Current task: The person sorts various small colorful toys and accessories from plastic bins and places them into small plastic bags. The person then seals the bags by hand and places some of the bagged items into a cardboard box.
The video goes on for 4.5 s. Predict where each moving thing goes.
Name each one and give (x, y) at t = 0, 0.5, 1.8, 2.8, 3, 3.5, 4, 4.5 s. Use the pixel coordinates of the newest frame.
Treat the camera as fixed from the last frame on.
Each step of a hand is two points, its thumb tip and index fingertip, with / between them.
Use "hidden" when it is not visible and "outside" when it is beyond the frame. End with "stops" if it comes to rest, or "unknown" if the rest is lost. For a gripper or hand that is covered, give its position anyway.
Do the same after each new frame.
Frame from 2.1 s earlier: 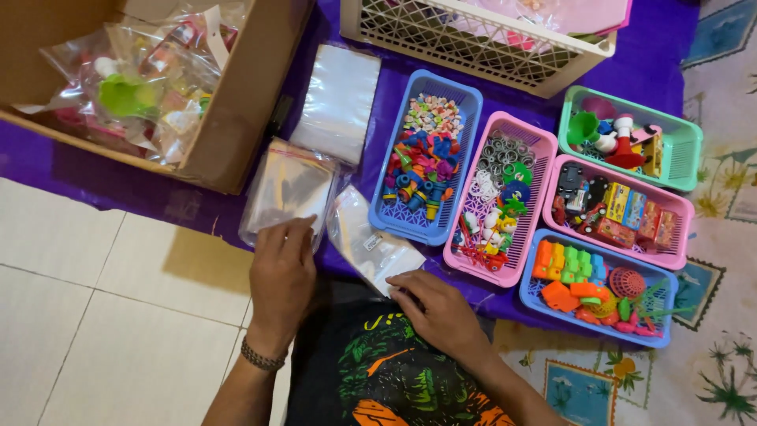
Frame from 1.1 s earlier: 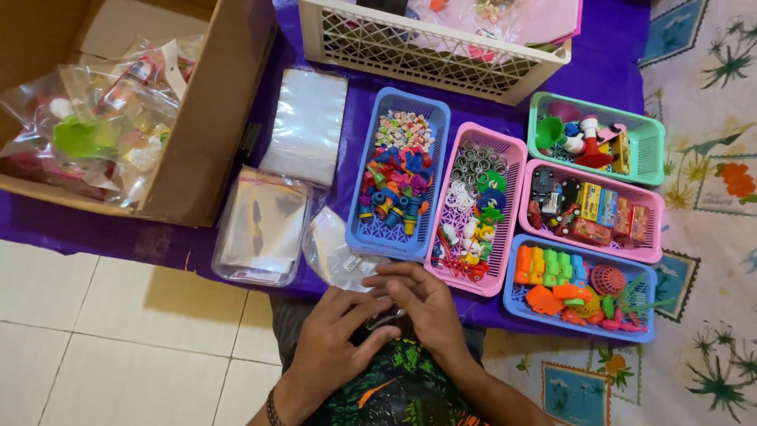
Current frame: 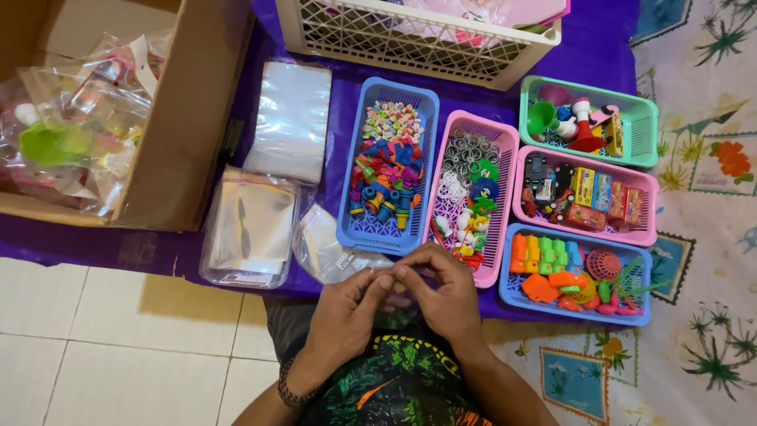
small clear plastic bag: (394, 301) (398, 297) (380, 292) (385, 298) (385, 296) (398, 289) (383, 224) (383, 237)
left hand: (390, 278)/(405, 276) (395, 282)/(410, 283) (351, 261)/(364, 256) (357, 281)/(375, 281) (360, 278)/(366, 259) (389, 285)/(392, 233) (385, 248)/(402, 229) (369, 243)/(391, 234)
right hand: (395, 268)/(398, 270) (406, 261)/(404, 275) (485, 265)/(490, 265) (420, 312)/(405, 305) (424, 306)/(410, 295) (402, 276)/(405, 268) (411, 259)/(415, 251) (423, 256)/(441, 235)

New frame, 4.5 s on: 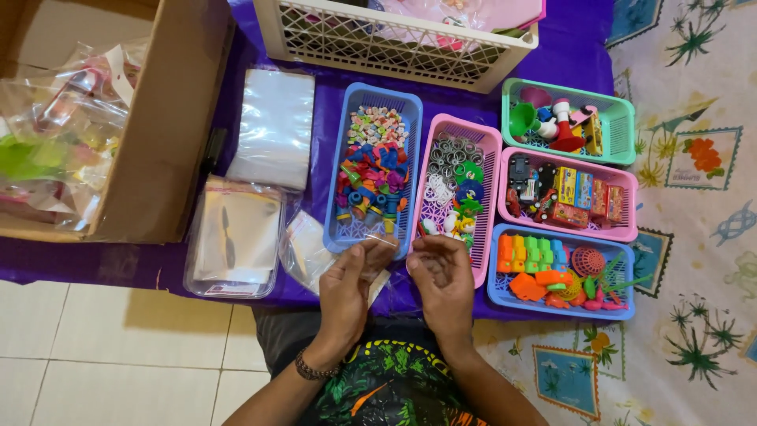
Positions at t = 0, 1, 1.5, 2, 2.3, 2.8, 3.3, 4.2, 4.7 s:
small clear plastic bag: (371, 241) (363, 251) (365, 251) (365, 250) (371, 256) (367, 271) (367, 269) (362, 265) (348, 260)
left hand: (358, 248)/(379, 238) (352, 263)/(344, 222) (363, 249)/(344, 200) (356, 253)/(354, 214) (360, 254)/(362, 212) (355, 253)/(348, 209) (355, 250)/(348, 212) (346, 251)/(342, 216) (338, 244)/(334, 208)
right hand: (411, 259)/(429, 237) (387, 277)/(404, 236) (396, 278)/(393, 260) (401, 276)/(392, 253) (389, 281)/(401, 247) (391, 286)/(377, 261) (392, 292)/(372, 267) (402, 304)/(377, 267) (392, 302)/(371, 260)

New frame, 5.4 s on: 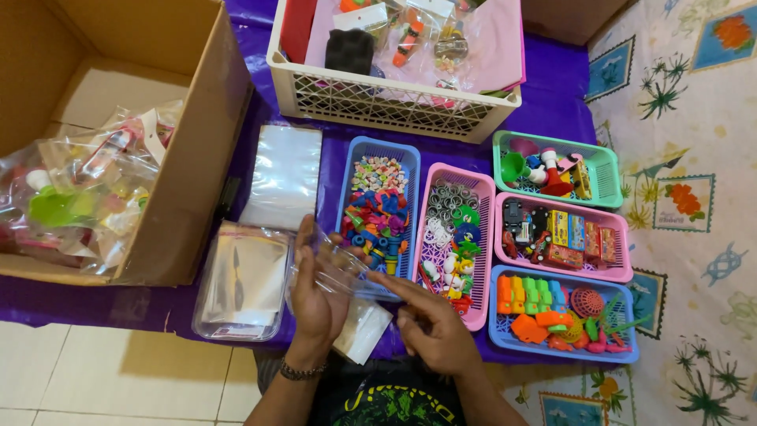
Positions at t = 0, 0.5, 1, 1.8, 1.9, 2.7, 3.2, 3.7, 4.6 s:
small clear plastic bag: (335, 267) (322, 278) (329, 271) (338, 283) (340, 283) (317, 270) (328, 271) (330, 275) (348, 279)
small green toy: hidden hidden (379, 227) (350, 288) (351, 288) (322, 275) (330, 278) (334, 283) (352, 283)
left hand: (305, 249)/(312, 219) (296, 260)/(289, 231) (299, 258)/(292, 229) (321, 267)/(315, 233) (318, 267)/(315, 233) (298, 262)/(275, 226) (309, 265)/(280, 226) (313, 271)/(288, 231) (326, 269)/(313, 231)
right hand: (395, 316)/(377, 275) (382, 224)/(376, 217) (392, 225)/(377, 218) (429, 367)/(423, 364) (486, 400)/outside (412, 204)/(405, 206) (385, 200)/(389, 196) (389, 202)/(390, 197) (390, 284)/(378, 272)

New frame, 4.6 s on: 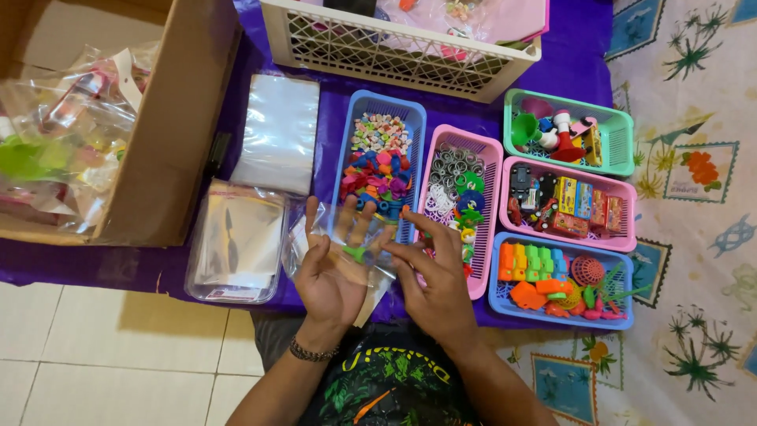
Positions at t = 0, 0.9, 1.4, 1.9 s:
small clear plastic bag: (351, 248) (334, 249) stops
small green toy: (355, 252) (322, 239) stops
small blue toy: (383, 257) (330, 245) stops
small red-orange toy: hidden hidden (385, 180) (375, 252)
right hand: (396, 254)/(384, 242) (388, 189)/(383, 183) (390, 181)/(388, 167) (379, 260)/(372, 251)

